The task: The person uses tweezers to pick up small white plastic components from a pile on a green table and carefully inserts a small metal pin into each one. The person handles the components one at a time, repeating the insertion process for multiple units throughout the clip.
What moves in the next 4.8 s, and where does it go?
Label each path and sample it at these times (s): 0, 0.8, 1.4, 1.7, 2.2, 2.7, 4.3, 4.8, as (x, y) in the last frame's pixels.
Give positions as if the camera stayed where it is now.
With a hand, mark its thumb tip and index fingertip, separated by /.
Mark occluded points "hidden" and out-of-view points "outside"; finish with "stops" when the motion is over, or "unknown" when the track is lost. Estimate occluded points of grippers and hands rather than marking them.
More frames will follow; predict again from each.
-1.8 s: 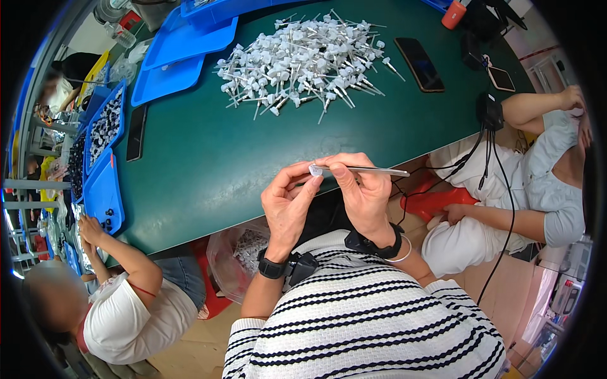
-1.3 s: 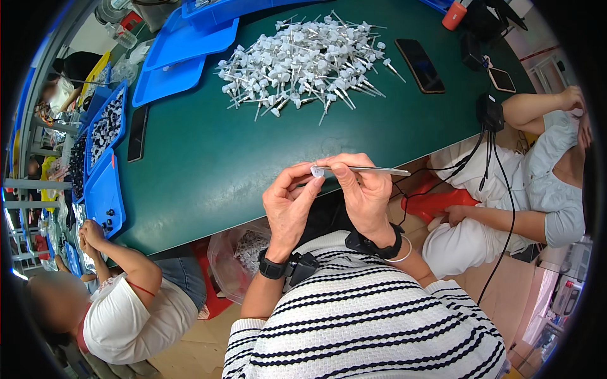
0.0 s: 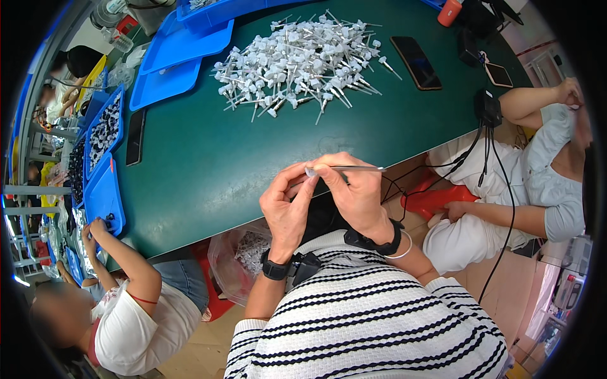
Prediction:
metal tweezers: (349, 169) (362, 166) (362, 164) (365, 164) (361, 163) (363, 161) (351, 155) (355, 156)
right hand: (318, 165)/(319, 163) (332, 161)/(326, 159) (332, 159)/(329, 159) (336, 159)/(332, 159) (331, 161)/(331, 159) (333, 157)/(330, 160) (323, 156)/(326, 157) (325, 157)/(327, 157)

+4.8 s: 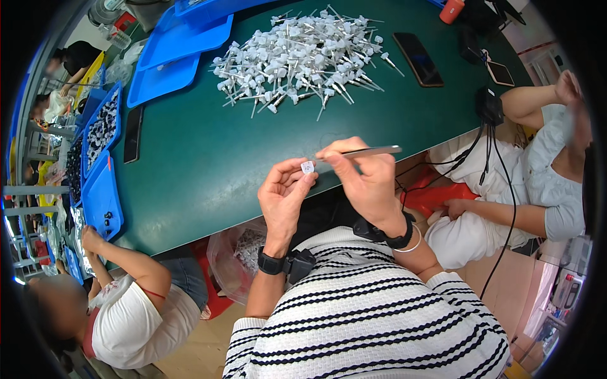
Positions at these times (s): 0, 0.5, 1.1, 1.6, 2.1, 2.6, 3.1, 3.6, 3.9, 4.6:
metal tweezers: (358, 153) (363, 155) (367, 153) (376, 156) (361, 161) (363, 163) (364, 159) (364, 164) stops
white plastic component with stem: hidden hidden hidden (270, 119) (308, 164) (311, 166) stops
left hand: (310, 176)/(302, 159) (307, 176)/(303, 156) (245, 184)/(242, 176) (267, 123)/(264, 116) (312, 173)/(304, 157) (313, 174)/(307, 162) stops
right hand: (326, 154)/(329, 154) (337, 156)/(337, 154) (344, 153)/(340, 154) (352, 156)/(348, 157) (335, 159)/(325, 156) (334, 160)/(326, 157) (340, 156)/(329, 153) (335, 159)/(328, 156) stops

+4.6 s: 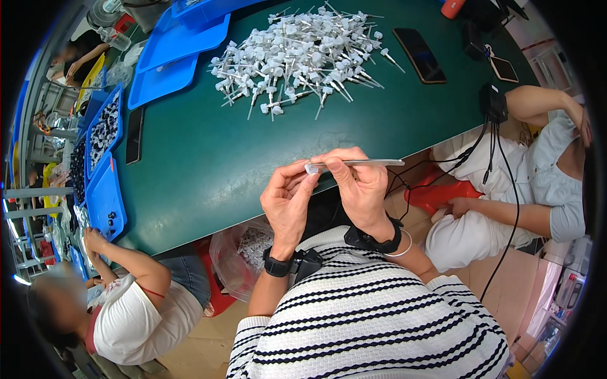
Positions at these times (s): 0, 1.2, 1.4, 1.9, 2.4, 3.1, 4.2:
metal tweezers: (358, 162) (360, 159) (361, 155) (359, 156) (357, 160) (344, 157) (376, 157)
left hand: (314, 175)/(306, 162) (310, 175)/(301, 162) (310, 174)/(301, 161) (311, 176)/(302, 162) (312, 177)/(303, 164) (307, 178)/(302, 163) (235, 214)/(233, 206)
right hand: (327, 160)/(323, 159) (326, 160)/(323, 157) (337, 152)/(327, 150) (334, 153)/(325, 152) (327, 160)/(322, 157) (317, 161)/(319, 160) (350, 158)/(345, 156)

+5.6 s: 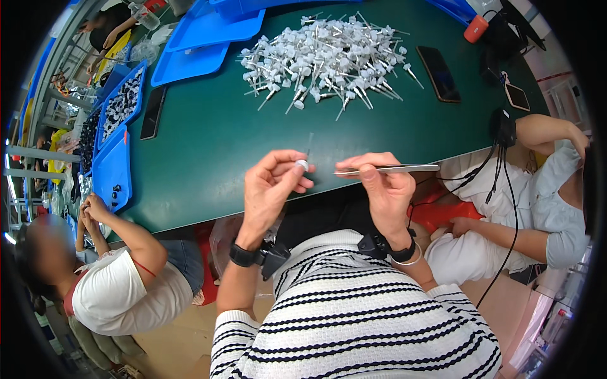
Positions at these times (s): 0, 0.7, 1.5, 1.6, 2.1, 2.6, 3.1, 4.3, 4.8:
metal tweezers: (386, 170) (371, 174) (371, 171) (374, 168) (373, 176) (371, 172) (375, 167) (371, 171) (368, 172)
white plastic component with stem: (303, 165) (321, 172) stops
left hand: (298, 165)/(301, 154) (322, 181)/(318, 165) stops
right hand: (361, 167)/(352, 161) (343, 170)/(337, 164) (345, 167)/(338, 165) (348, 164)/(340, 162) (346, 167)/(340, 164) (341, 168)/(340, 161) (357, 160)/(345, 158) (348, 165)/(338, 161) (342, 167)/(336, 162)

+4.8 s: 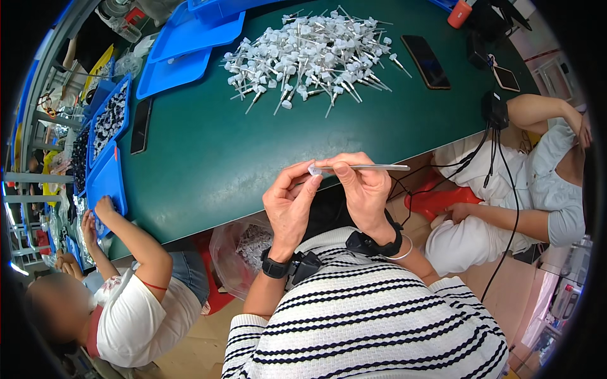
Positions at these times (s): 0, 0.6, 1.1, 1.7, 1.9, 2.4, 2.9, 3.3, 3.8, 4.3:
metal tweezers: (362, 167) (359, 168) (368, 160) (368, 157) (369, 156) (366, 148) (370, 155) (369, 162) stops
right hand: (336, 164)/(329, 160) (326, 168)/(325, 162) (345, 158)/(334, 154) (347, 154)/(335, 154) (350, 153)/(338, 155) (359, 144)/(341, 148) (357, 150)/(342, 153) (345, 160)/(335, 159) (334, 161)/(330, 161) (334, 159)/(332, 159)

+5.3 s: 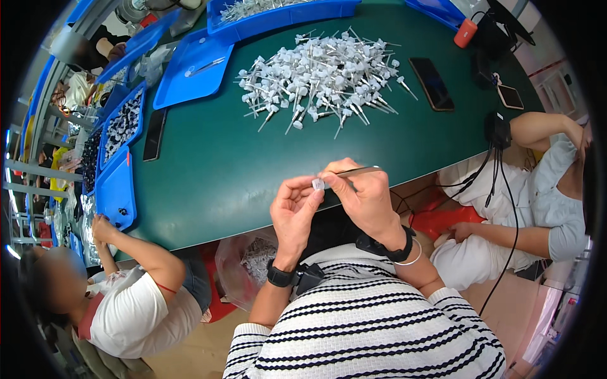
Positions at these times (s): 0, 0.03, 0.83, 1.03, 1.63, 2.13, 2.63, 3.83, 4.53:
metal tweezers: (352, 171) (353, 173) (368, 185) (364, 189) (361, 194) (386, 198) (381, 181) (366, 182) (367, 177)
white plastic component with stem: (272, 109) (272, 109) (272, 109) (272, 109) (272, 109) (272, 109) (272, 109) (311, 179) (320, 181)
left hand: (320, 194)/(311, 178) (320, 194)/(310, 174) (319, 192)/(315, 172) (319, 194)/(313, 172) (318, 194)/(314, 173) (312, 201)/(307, 184) (239, 209)/(238, 205) (314, 190)/(314, 172) (322, 190)/(318, 175)
right hand: (325, 177)/(329, 177) (326, 177)/(329, 176) (338, 183)/(337, 175) (332, 186)/(333, 177) (331, 188)/(331, 180) (357, 193)/(353, 185) (359, 178)/(354, 175) (343, 181)/(336, 176) (342, 174)/(334, 171)

